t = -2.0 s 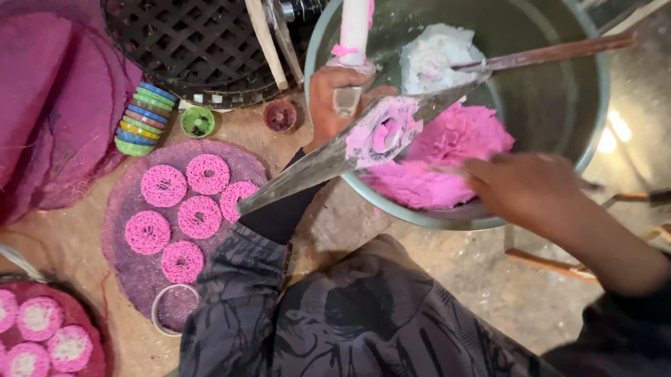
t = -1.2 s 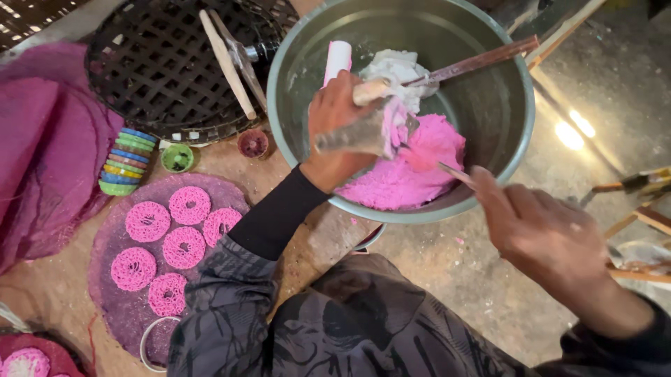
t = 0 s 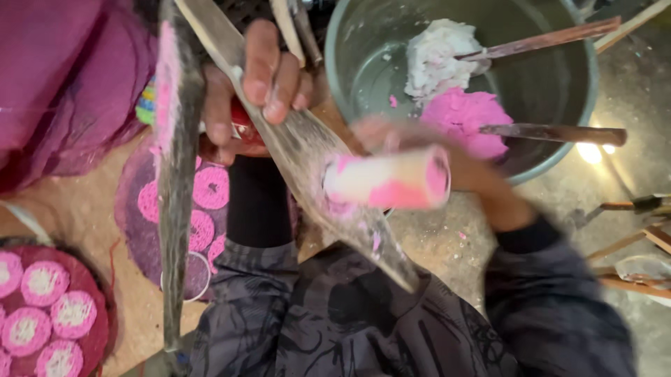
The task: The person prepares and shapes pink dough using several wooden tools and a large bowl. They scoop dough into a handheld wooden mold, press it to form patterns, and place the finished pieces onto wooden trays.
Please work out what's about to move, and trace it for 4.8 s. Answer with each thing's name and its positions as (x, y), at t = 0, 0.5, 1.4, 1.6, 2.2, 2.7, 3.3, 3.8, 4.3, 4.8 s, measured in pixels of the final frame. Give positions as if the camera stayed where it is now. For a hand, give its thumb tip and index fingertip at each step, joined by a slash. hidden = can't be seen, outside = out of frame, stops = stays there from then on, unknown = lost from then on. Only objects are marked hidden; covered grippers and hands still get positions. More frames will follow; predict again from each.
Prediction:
wooden press mold with red barrel: (176, 115) (164, 197) (207, 252) (221, 249) (199, 301) (218, 287) (198, 305) (214, 263) (155, 344) (141, 359)
long wooden press handle with white plunger: (330, 183) (389, 141) (204, 205) (209, 207) (195, 272) (211, 260) (191, 280) (210, 233) (120, 324) (102, 350)
white ring mold: (187, 276) (187, 276) (187, 276) (187, 276) (187, 276) (187, 276) (187, 276) (187, 276) (205, 295) (143, 268)
left hand: (256, 151)/(247, 126) (251, 199)/(223, 171) (233, 271)/(205, 253) (41, 362)/(32, 280) (50, 375)/(91, 356) (89, 341)/(120, 333) (63, 369)/(98, 357) (140, 331)/(121, 288) (162, 302)/(135, 307) (144, 323)/(113, 332)
right hand: (416, 158)/(409, 131) (355, 182)/(344, 158) (256, 227)/(265, 226) (245, 209)/(262, 218) (243, 236)/(261, 233) (247, 229)/(274, 228) (233, 255)/(262, 242) (235, 231)/(256, 229) (240, 296)/(201, 267) (180, 265)/(138, 241)

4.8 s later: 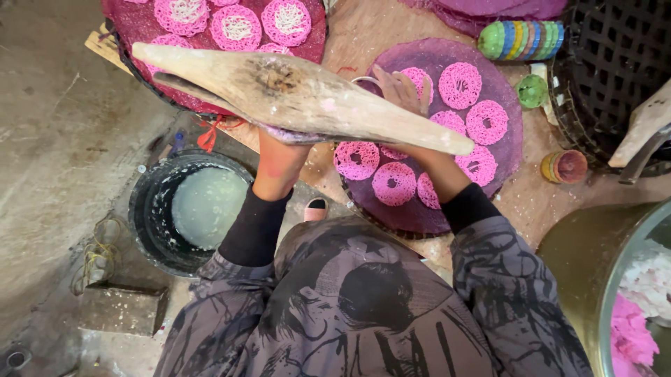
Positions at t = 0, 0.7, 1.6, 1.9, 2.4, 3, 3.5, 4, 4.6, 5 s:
wooden press mold with red barrel: (288, 133) (269, 133) (268, 132) (277, 131) (303, 124) (366, 152) (469, 245) (442, 238) (451, 245) (391, 191)
long wooden press handle with white plunger: (288, 92) (271, 90) (270, 90) (279, 90) (303, 82) (387, 129) (520, 280) (573, 303) (628, 332) (526, 204)
white ring mold: (367, 94) (373, 97) (399, 212) stops
left hand: (326, 124)/(306, 95) (309, 126)/(288, 96) (302, 123)/(288, 107) (309, 121)/(296, 107) (336, 110)/(326, 90) (408, 163)/(406, 134) (467, 254)/(489, 227) (404, 242)/(411, 228) (443, 269)/(452, 242) (465, 180)/(455, 165)
right hand: (362, 121)/(379, 72) (379, 129)/(372, 112) (338, 167)/(339, 163) (345, 168)/(348, 164) (373, 233)/(376, 226) (499, 270)/(504, 258) (659, 207)/(647, 191) (528, 286)/(565, 275) outside (586, 251)/(566, 235)

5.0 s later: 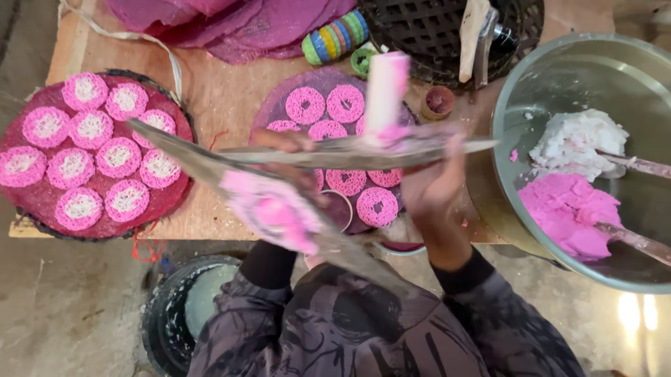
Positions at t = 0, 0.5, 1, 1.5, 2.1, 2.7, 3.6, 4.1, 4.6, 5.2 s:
wooden press mold with red barrel: (270, 209) (252, 161) (264, 150) (263, 138) (401, 158) (408, 163) (409, 170) (376, 193) (365, 203) (368, 202)
long wooden press handle with white plunger: (380, 150) (378, 187) (379, 214) (370, 217) (398, 102) (396, 105) (400, 101) (390, 90) (386, 104) (385, 107)
wooden spatula with pink dough: (636, 241) (636, 241) (636, 241) (636, 241) (636, 241) (636, 241) (636, 241) outside (665, 275) (632, 318)
left hand: (314, 165)/(306, 159) (304, 176)/(289, 164) (306, 171)/(296, 153) (297, 153)/(297, 136) (417, 152)/(401, 129) (421, 158)/(407, 131) (413, 156)/(383, 133) (370, 147)/(345, 136) (360, 152)/(338, 139) (357, 160)/(348, 149)
right hand: (453, 150)/(433, 149) (437, 147)/(426, 109) (400, 173)/(384, 161) (423, 189)/(420, 190) (461, 185)/(468, 161) (439, 174)/(448, 160) (440, 185)/(448, 171) (588, 220)/(608, 220) (635, 257)/(638, 268) (574, 280)/(573, 280)

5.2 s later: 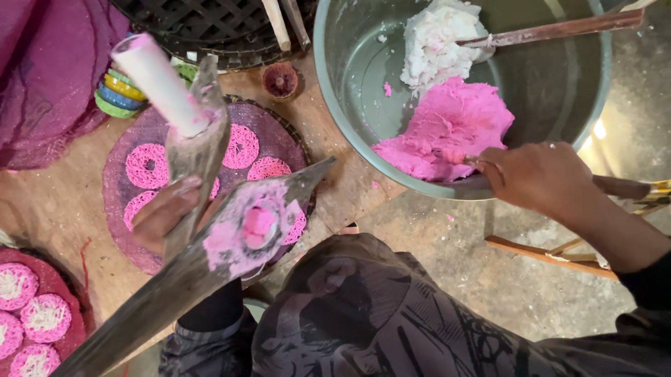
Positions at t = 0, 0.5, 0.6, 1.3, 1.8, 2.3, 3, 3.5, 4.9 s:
wooden press mold with red barrel: (254, 228) (311, 174) (311, 179) (227, 179) (19, 226) (103, 247) (197, 264) (232, 275) (210, 281)
long wooden press handle with white plunger: (197, 131) (237, 87) (236, 91) (135, 126) (157, 158) (278, 250) (263, 180) (236, 247) (209, 250)
wooden spatula with pink dough: (550, 175) (520, 190) (493, 202) (301, 213) (512, 132) (496, 129) stops
left hand: (210, 201)/(194, 197) (293, 137)/(267, 141) (298, 136)/(268, 139) (239, 150)/(166, 147) (128, 177)/(23, 176) (193, 182)/(107, 176) (231, 260)/(179, 246) (261, 270)/(222, 255) (73, 342)/(105, 330)
right hand: (486, 168)/(488, 165) (507, 195)/(506, 174) (482, 195)/(479, 176) (348, 198)/(348, 185) (519, 109)/(521, 104) (287, 216)/(280, 188) (274, 235)/(258, 181) (270, 286)/(242, 217) (267, 214)/(284, 205)

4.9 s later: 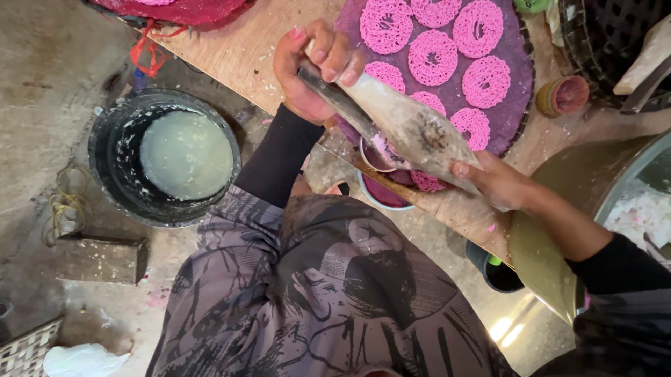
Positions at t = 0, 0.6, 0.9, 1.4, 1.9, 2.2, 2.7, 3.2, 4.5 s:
wooden press mold with red barrel: (377, 141) (401, 151) (382, 129) (375, 139) (392, 125) (321, 91) (327, 79) (335, 69) outside
long wooden press handle with white plunger: (419, 131) (436, 136) (424, 129) (417, 138) (440, 121) (337, 33) (347, 30) (360, 18) outside
white ring mold: (382, 152) (382, 152) (382, 152) (382, 152) (382, 152) (382, 152) (396, 149) hidden hidden
left hand: (294, 26)/(312, 58) (325, 34)/(330, 69) (308, 12)/(315, 52) (308, 28)/(316, 66) (425, 154)/(440, 101) (375, 90)/(370, 59) (373, 80)/(365, 53) (383, 77)/(373, 43) (373, 90)/(363, 109)
right hand: (455, 166)/(445, 168) (472, 169)/(471, 185) (454, 164)/(467, 177) (452, 173)/(464, 188) (491, 166)/(471, 170) (414, 170)/(422, 121) (388, 181)/(410, 115) (464, 169)/(524, 110) (660, 24)/outside

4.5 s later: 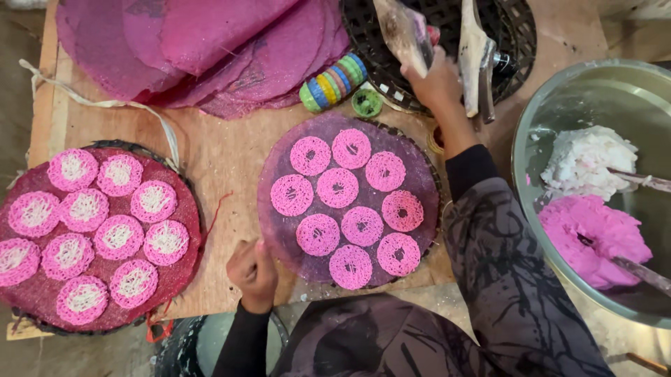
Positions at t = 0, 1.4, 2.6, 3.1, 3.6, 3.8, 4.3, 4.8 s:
wooden press mold with red barrel: (425, 42) (424, 63) stops
long wooden press handle with white plunger: (402, 31) (405, 71) stops
wooden press mold with black barrel: (491, 68) (308, 202) (286, 194) (303, 200) (297, 177) (291, 173) (327, 226) (341, 239)
short pale wooden press plunger: (471, 52) (360, 184) (337, 177) (345, 182) (344, 164) (341, 162) (368, 220) (446, 233)
left hand: (263, 238)/(267, 253) (138, 209)/(196, 182) (179, 190)/(209, 204) (301, 198)/(302, 191) (301, 217)/(298, 210) (305, 230)/(287, 204) (355, 254)/(359, 224) (338, 284)/(340, 261)
right hand: (415, 65)/(454, 39) (376, 236)/(369, 231) (337, 202)/(360, 200) (351, 209)/(366, 206) (351, 197)/(372, 191) (349, 200)/(366, 192) (353, 188)/(350, 147) (419, 299)/(428, 293)

